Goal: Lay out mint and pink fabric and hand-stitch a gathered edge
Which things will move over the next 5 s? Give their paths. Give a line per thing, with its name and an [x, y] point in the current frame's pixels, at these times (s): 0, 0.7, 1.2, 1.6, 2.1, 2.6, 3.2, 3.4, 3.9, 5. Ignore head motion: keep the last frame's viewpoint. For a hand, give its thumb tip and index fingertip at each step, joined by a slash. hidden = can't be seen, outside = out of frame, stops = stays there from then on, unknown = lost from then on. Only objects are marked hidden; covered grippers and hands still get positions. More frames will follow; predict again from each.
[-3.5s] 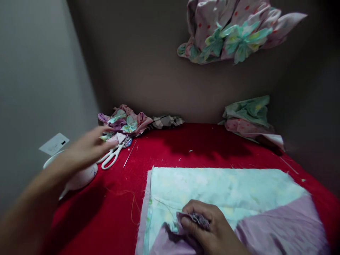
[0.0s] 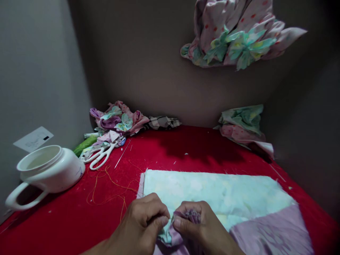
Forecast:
sewing needle: hidden hidden [160, 203] hidden hidden hidden hidden hidden hidden [163, 215]
long orange thread: [110, 190] [112, 181] [113, 182] [154, 194] [155, 199] [148, 173] [135, 170] [135, 169] [152, 198] [127, 172]
left hand: [163, 216]/[167, 228] [162, 210]/[172, 210] [165, 188]/[165, 199] [137, 161]/[136, 164] [151, 176]/[154, 172] [131, 151]/[131, 155] [167, 208]/[172, 208] [159, 188]/[160, 195] [139, 164]/[142, 162] [155, 206]/[156, 218]
right hand: [171, 220]/[176, 225] [172, 215]/[176, 222] [172, 213]/[175, 221] [174, 209]/[172, 217] [173, 210]/[173, 219] [173, 210]/[172, 221] [171, 211]/[171, 221] [172, 210]/[171, 221] stops

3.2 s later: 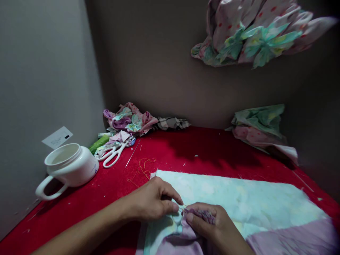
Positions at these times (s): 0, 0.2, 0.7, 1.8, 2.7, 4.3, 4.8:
lilac-pink fabric with mint lining and gathered edge: [185, 239] [185, 241] [185, 240] [184, 239] [185, 239] [191, 230] [187, 234]
long orange thread: [146, 169] [146, 168] [162, 198] [138, 170] [138, 172] [141, 174] [160, 187]
left hand: [178, 209]/[182, 210] [169, 188]/[170, 195] [149, 163]/[152, 162] [166, 206]/[168, 218] [166, 207]/[172, 216] [184, 215]/[185, 223] [141, 149]/[136, 156]

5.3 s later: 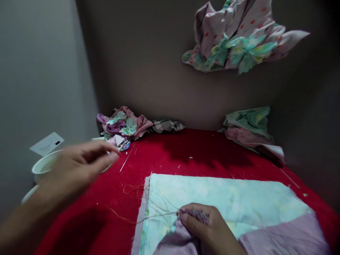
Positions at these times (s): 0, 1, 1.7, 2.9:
long orange thread: [141, 209] [144, 180] [153, 184] [130, 176]
left hand: [120, 159]/[117, 155] [112, 143]/[109, 146] [141, 166]/[126, 170] [176, 220]/[174, 226]

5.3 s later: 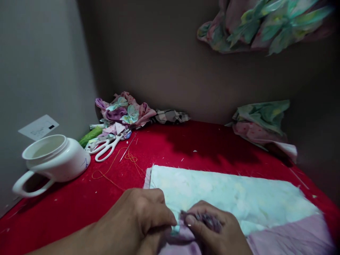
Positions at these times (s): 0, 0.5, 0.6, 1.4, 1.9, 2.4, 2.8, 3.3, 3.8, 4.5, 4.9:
lilac-pink fabric with mint lining and gathered edge: [183, 239] [184, 235] [184, 235] [184, 234] [184, 234] [182, 235] [181, 236] [186, 236] [188, 237] [191, 240] [192, 239]
long orange thread: [117, 170] [116, 171] [116, 171] [116, 171] [117, 171] [117, 170] [118, 170] [118, 169] [120, 168] [125, 167] [124, 168]
left hand: [169, 225]/[166, 252] [169, 219]/[162, 237] [169, 219]/[161, 237] [167, 217]/[165, 232] [167, 220]/[165, 236] [165, 222]/[172, 228] [168, 221]/[181, 224] [175, 226]/[183, 220] [178, 225]/[182, 217] [177, 228]/[183, 221] [179, 225]/[181, 220]
right hand: [184, 220]/[185, 225] [185, 212]/[185, 217] [184, 212]/[185, 216] stops

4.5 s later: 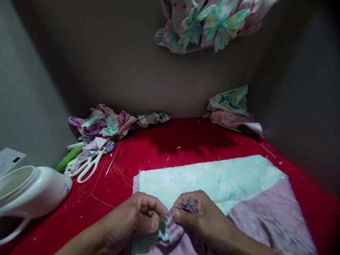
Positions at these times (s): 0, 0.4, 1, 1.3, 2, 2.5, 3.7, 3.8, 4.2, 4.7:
lilac-pink fabric with mint lining and gathered edge: [177, 237] [178, 236] [177, 237] [177, 236] [174, 235] [174, 231] [179, 249] stops
long orange thread: [102, 184] [102, 185] [101, 186] [101, 186] [101, 185] [98, 187] [132, 190] [135, 197] [153, 214] [155, 211]
left hand: [161, 231]/[169, 221] [163, 227]/[167, 220] [164, 226]/[166, 221] [166, 226]/[166, 223] [172, 220]/[164, 219] [166, 207]/[167, 196] [80, 140]/[74, 135] [107, 150]/[105, 144] [147, 190]/[148, 199] [143, 188]/[151, 183]
right hand: [171, 211]/[175, 220] [172, 212]/[177, 217] [169, 214]/[176, 219] [172, 211]/[174, 217] [169, 216]/[174, 220] [167, 210]/[174, 215] [169, 230]/[173, 231] stops

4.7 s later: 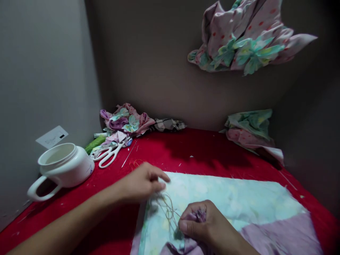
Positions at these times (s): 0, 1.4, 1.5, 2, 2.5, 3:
lilac-pink fabric with mint lining and gathered edge: [189, 245] [187, 234] [186, 233] [188, 234] [187, 236] [186, 248]
long orange thread: [167, 207] [143, 168] stops
left hand: [160, 183]/[165, 182] [177, 189]/[173, 189] [177, 190]/[172, 189] [183, 216]/[179, 217] [178, 206]/[175, 213] [179, 198]/[169, 210]
right hand: [181, 228]/[183, 230] [184, 212]/[181, 214] [183, 212]/[183, 214] [183, 214]/[185, 214] [182, 217]/[181, 217] [179, 229]/[184, 234]

